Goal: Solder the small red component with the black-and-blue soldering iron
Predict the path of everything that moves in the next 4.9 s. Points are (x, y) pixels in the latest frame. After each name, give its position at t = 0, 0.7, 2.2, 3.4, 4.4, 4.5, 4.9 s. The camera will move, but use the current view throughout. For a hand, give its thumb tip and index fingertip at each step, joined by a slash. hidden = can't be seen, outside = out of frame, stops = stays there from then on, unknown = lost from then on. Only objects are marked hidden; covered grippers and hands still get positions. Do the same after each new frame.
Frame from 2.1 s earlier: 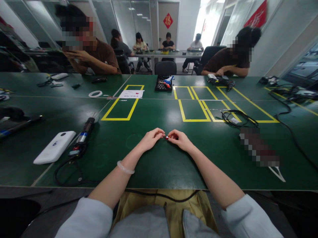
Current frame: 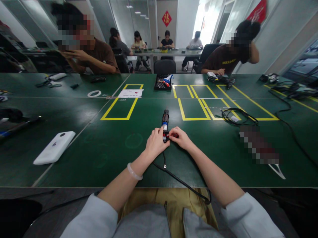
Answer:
black-and-blue soldering iron: (165, 126) (163, 124) (85, 133) (85, 133) (85, 133) (85, 133) (82, 136)
small red component: (168, 136) hidden (100, 137) (168, 135) (167, 136) stops
left hand: (168, 141)/(165, 129) (165, 138)/(160, 126) (104, 139)/(102, 138) (170, 135)/(168, 136) (128, 135)/(125, 128) (108, 138)/(100, 130) (86, 152)/(80, 143)

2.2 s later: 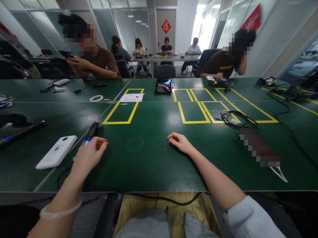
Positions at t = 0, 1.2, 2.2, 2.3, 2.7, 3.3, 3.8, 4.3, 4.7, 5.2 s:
black-and-blue soldering iron: (89, 137) (89, 137) (89, 137) (89, 137) (86, 140) (122, 133) (167, 127) (168, 128) (168, 127) (160, 129)
small red component: (103, 141) (169, 138) (168, 140) (168, 140) (167, 140) (167, 140) (171, 138) (169, 139) hidden hidden
left hand: (107, 143)/(104, 142) (170, 139)/(169, 139) (129, 139)/(127, 132) (110, 142)/(103, 134) (89, 156)/(82, 147) (126, 149)/(121, 138) (169, 144)/(166, 133) (171, 144)/(166, 131) (173, 141)/(166, 130) (161, 142)/(156, 130)

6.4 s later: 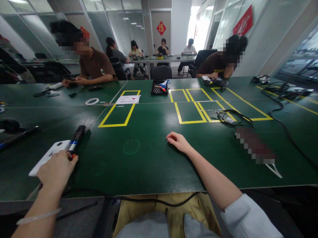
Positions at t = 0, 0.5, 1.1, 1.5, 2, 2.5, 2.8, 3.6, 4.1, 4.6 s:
black-and-blue soldering iron: (76, 142) (74, 143) (74, 143) (74, 143) (74, 143) (74, 143) (74, 143) (83, 140) (141, 130) (161, 129)
small red component: (73, 156) (118, 148) (164, 139) stops
left hand: (77, 154)/(68, 156) (136, 135)/(136, 135) (164, 135)/(165, 137) (167, 140)/(164, 141) (166, 141)/(164, 138) (162, 140)/(164, 139) (129, 140)/(128, 134) (92, 151)/(82, 149) (145, 144)/(140, 135) (165, 144)/(161, 133)

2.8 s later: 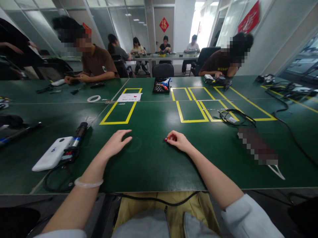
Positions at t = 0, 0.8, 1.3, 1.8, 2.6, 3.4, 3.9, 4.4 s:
black-and-blue soldering iron: (77, 140) (85, 137) (143, 128) (163, 127) (164, 126) (96, 139) (80, 141) hidden
left hand: (131, 138)/(130, 131) (94, 148)/(84, 145) (147, 142)/(141, 133) (167, 143)/(163, 132) (166, 139)/(161, 129) (97, 149)/(90, 143) (82, 153)/(73, 147) unknown

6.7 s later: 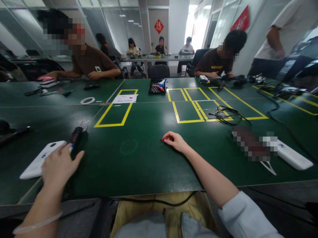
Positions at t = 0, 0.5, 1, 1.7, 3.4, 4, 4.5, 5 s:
black-and-blue soldering iron: (74, 141) hidden hidden (156, 129) (95, 141) (80, 144) (65, 147) (65, 147)
small red component: (163, 139) (163, 140) (162, 140) (164, 139) hidden hidden (93, 147) (162, 139)

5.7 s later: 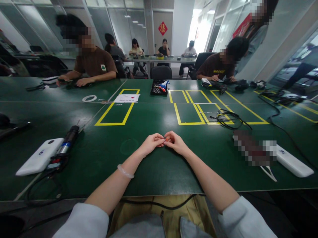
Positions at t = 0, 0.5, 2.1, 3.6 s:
black-and-blue soldering iron: (67, 145) (67, 145) (79, 144) (160, 129)
left hand: (166, 140)/(164, 140) (164, 142)/(164, 140) (89, 159)/(85, 154) (164, 143)/(158, 131)

